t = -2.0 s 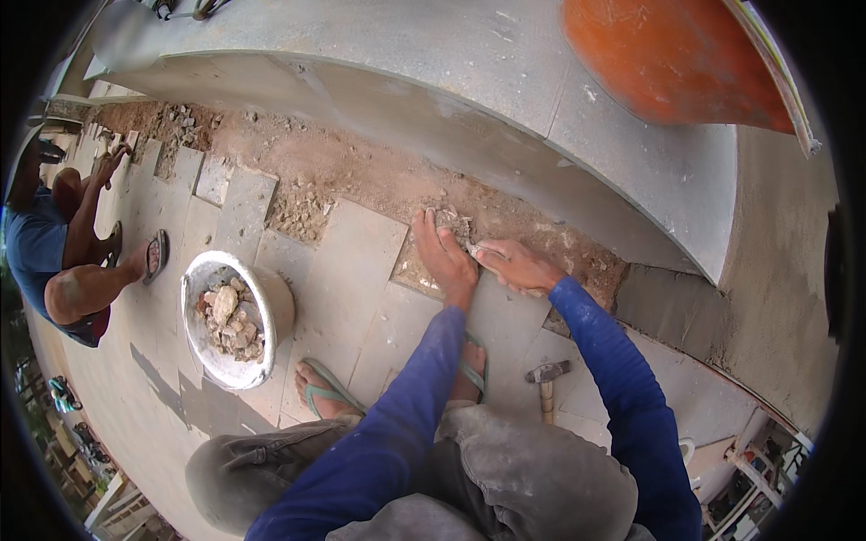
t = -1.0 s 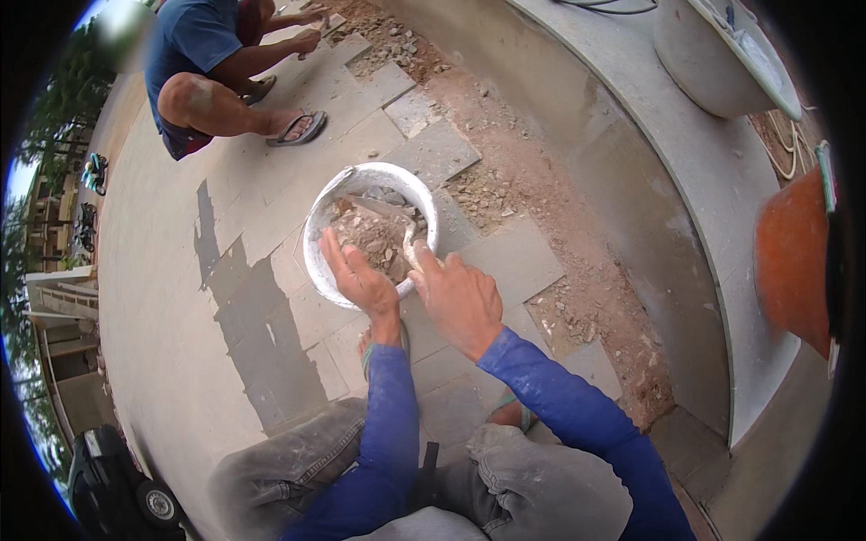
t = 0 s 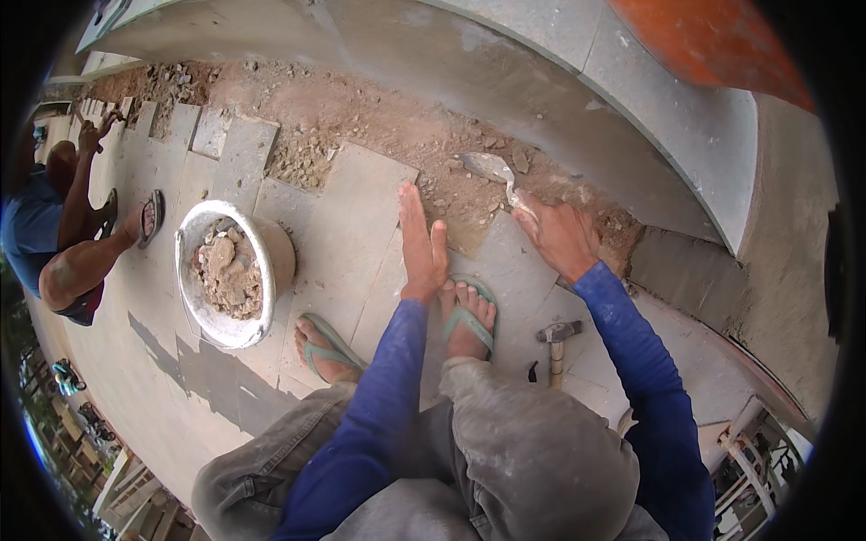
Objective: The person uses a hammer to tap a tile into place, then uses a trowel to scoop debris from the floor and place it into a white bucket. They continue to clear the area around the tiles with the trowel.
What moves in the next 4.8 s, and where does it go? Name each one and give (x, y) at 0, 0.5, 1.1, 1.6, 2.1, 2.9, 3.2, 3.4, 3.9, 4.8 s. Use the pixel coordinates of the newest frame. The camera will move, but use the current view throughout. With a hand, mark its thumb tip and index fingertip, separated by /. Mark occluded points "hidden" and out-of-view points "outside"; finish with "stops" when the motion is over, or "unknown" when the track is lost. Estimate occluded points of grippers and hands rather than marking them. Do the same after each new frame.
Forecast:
metal trowel with wooden handle: (507, 183) (492, 189) (500, 171) (508, 193) (519, 204) (496, 182) (476, 195) (476, 207) (485, 223) (417, 189)
left hand: (430, 223)/(398, 193) (427, 234)/(399, 212) (457, 193)/(434, 163) (452, 186)/(438, 158) (440, 169)/(430, 147) (438, 196)/(426, 172) (440, 189)/(422, 167) (439, 190)/(423, 168) (457, 174)/(457, 165) (203, 292)/(195, 263)
right hand: (514, 226)/(517, 206) (504, 223)/(510, 203) (514, 202)/(521, 178) (515, 228)/(519, 198) (509, 246)/(519, 217) (487, 226)/(499, 205) (483, 230)/(487, 215) (486, 237)/(489, 221) (489, 244)/(490, 234) (425, 248)/(429, 210)

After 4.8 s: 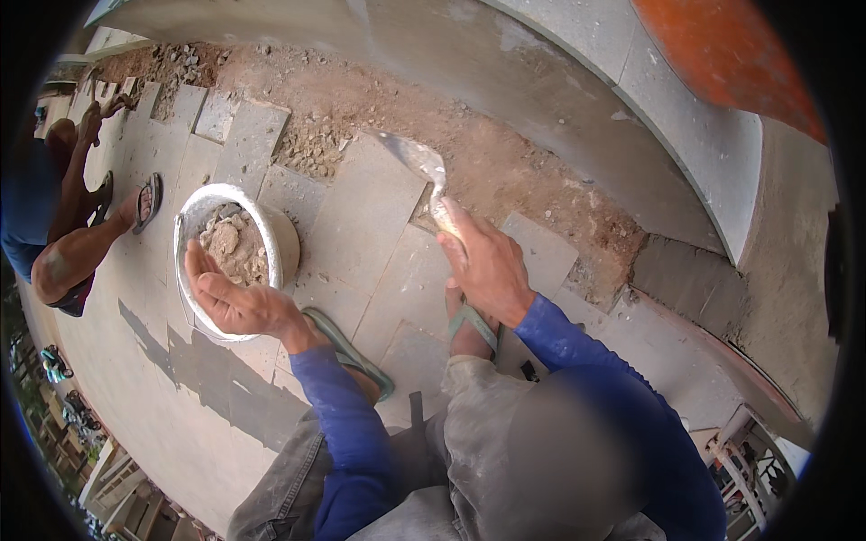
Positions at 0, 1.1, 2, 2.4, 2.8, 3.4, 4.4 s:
metal trowel with wooden handle: (437, 183) (495, 232) (490, 243) (491, 242) (491, 226) (271, 161) (444, 142)
left hand: (207, 277)/(198, 246) (449, 214)/(443, 193) (445, 214)/(441, 191) (462, 209)/(449, 184) (466, 177)/(457, 152) (173, 234)/(163, 232) (175, 287)/(178, 296)
right hand: (442, 243)/(448, 205) (488, 278)/(499, 249) (496, 269)/(496, 252) (502, 247)/(497, 249) (500, 245)/(493, 235) (293, 224)/(306, 184) (449, 188)/(459, 169)

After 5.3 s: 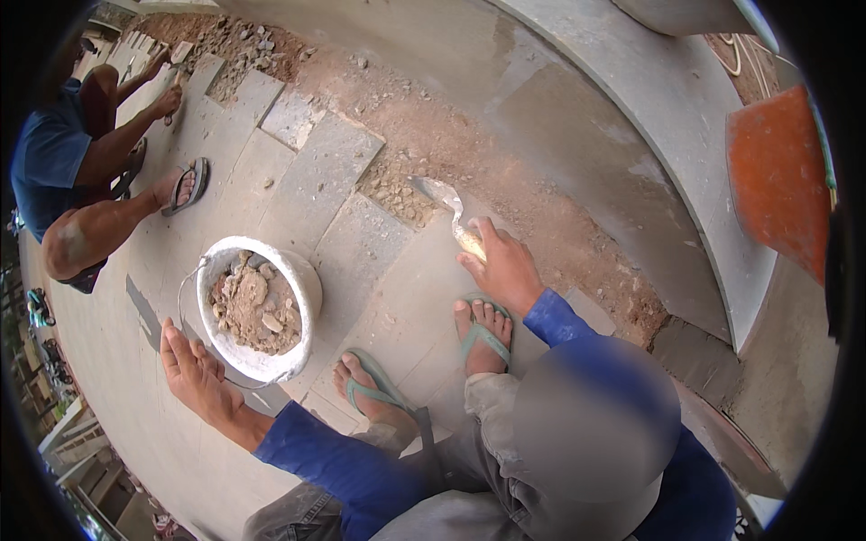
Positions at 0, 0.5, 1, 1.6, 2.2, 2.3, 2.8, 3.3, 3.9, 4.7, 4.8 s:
metal trowel with wooden handle: (455, 211) (401, 215) (434, 185) (399, 197) (424, 202) (420, 204) (417, 214) (416, 205) (427, 223) (429, 225) (431, 213)
left hand: (170, 329)/(169, 320) (188, 351)/(190, 314) (408, 247)/(367, 243) (395, 280)/(363, 271) (394, 276)/(362, 272) stops
right hand: (469, 251)/(476, 222) (421, 217)/(433, 215) (451, 187)/(457, 191) (400, 201)/(413, 199) (439, 201)/(451, 202) (432, 204)/(447, 208) (431, 203)/(449, 212) (428, 198)/(443, 197) (445, 220)/(456, 222) (440, 219)/(458, 212) (443, 219)/(461, 212)

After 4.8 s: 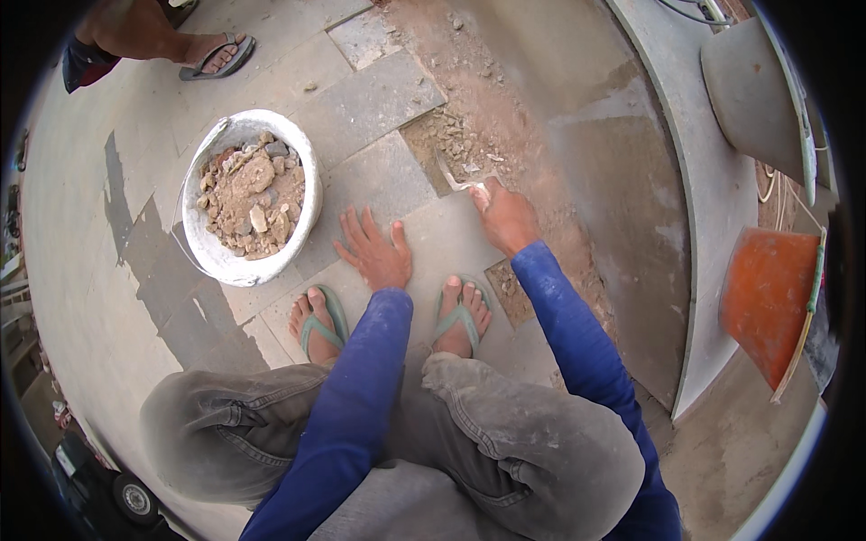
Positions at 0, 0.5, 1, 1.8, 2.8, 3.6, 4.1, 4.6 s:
metal trowel with wooden handle: (460, 185) (460, 168) (464, 121) (383, 124) (326, 112) (508, 154) (514, 166) (495, 177)
right hand: (471, 196)/(485, 197) (476, 177)/(484, 182) (486, 119)/(492, 120) (398, 125)/(408, 138) (344, 113)/(353, 115) (514, 181)/(517, 177) (531, 182)/(528, 191) (512, 191)/(509, 199)

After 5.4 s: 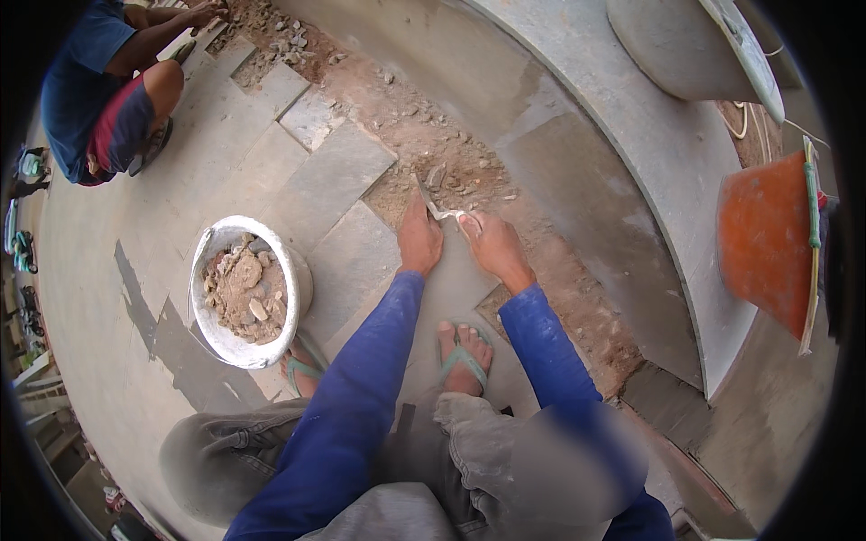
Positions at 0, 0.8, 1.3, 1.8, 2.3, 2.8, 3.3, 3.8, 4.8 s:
metal trowel with wooden handle: (442, 214) (433, 226) (496, 173) (445, 130) (467, 196) (475, 178) (500, 213) (466, 202) (432, 216)
left hand: (426, 214)/(416, 189) (388, 205)/(379, 191) (423, 191)/(388, 182) (417, 189)/(393, 176) (409, 190)/(389, 177) (407, 191)/(389, 178) (412, 188)/(394, 176) (407, 188)/(393, 176) (383, 168)/(384, 154)
right hand: (468, 220)/(474, 226) (457, 224)/(466, 228) (503, 211)/(506, 195) (447, 152)/(454, 137) (467, 229)/(477, 217) (469, 209)/(480, 196) (483, 243)/(502, 231) (458, 231)/(470, 224) (430, 231)/(432, 226)

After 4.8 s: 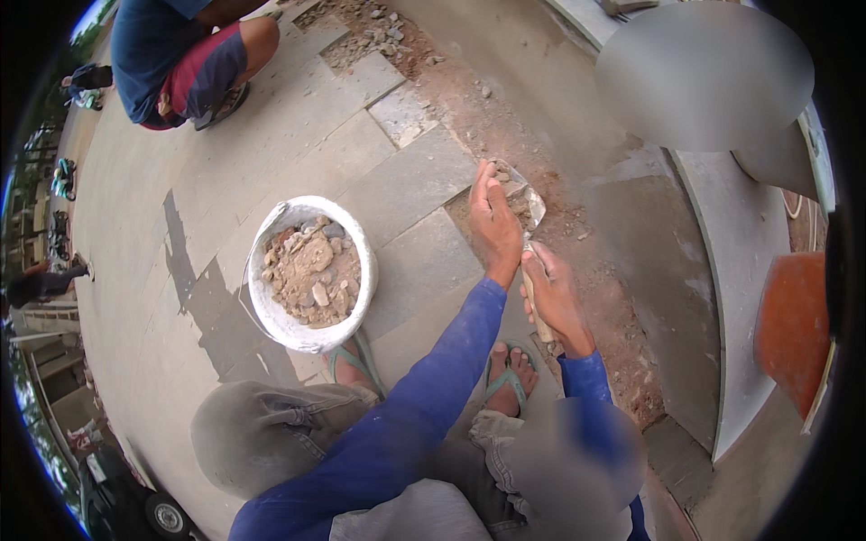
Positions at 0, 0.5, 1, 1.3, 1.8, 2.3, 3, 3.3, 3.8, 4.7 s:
metal trowel with wooden handle: (528, 239) (396, 228) (515, 137) (556, 209) (555, 211) (531, 228) (502, 224) (364, 252) (331, 261) (577, 353)
left hand: (492, 181)/(492, 167) (265, 278)/(258, 264) (443, 193)/(407, 181) (518, 215)/(511, 188) (497, 211)/(482, 199) (498, 215)/(482, 208) (465, 183)/(442, 165) (307, 231)/(285, 220) (257, 275)/(268, 280) (264, 290)/(254, 279)
right hand: (526, 254)/(523, 248) (408, 281)/(418, 248) (529, 167)/(528, 157) (565, 244)/(565, 221) (561, 244)/(564, 236) (540, 245)/(545, 252) (512, 242)/(503, 255) (372, 286)/(377, 267) (356, 309)/(354, 280) (559, 384)/(573, 380)

